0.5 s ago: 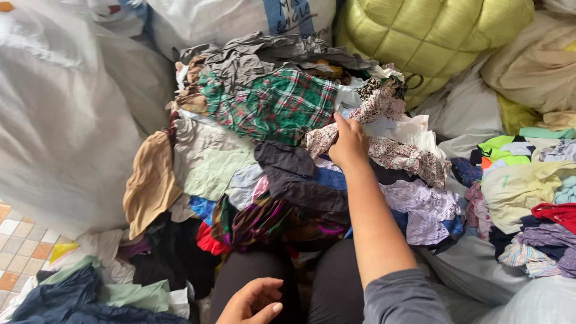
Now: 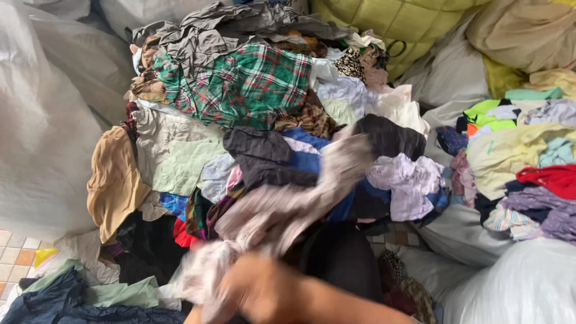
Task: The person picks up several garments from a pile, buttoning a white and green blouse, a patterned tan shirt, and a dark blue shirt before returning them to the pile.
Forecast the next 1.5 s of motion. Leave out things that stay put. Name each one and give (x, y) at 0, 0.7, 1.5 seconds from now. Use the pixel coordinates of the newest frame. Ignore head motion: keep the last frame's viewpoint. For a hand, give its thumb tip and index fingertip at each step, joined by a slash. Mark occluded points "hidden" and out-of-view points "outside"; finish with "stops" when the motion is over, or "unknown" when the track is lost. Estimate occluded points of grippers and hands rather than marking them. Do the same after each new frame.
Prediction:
pale pink floral patterned garment: (270, 216) (262, 258) outside
left hand: (238, 255)/(251, 239) (245, 261)/(248, 255) (281, 309)/(281, 270)
right hand: (235, 287)/(227, 285) (302, 241)/(298, 244) (279, 300)/(271, 254)

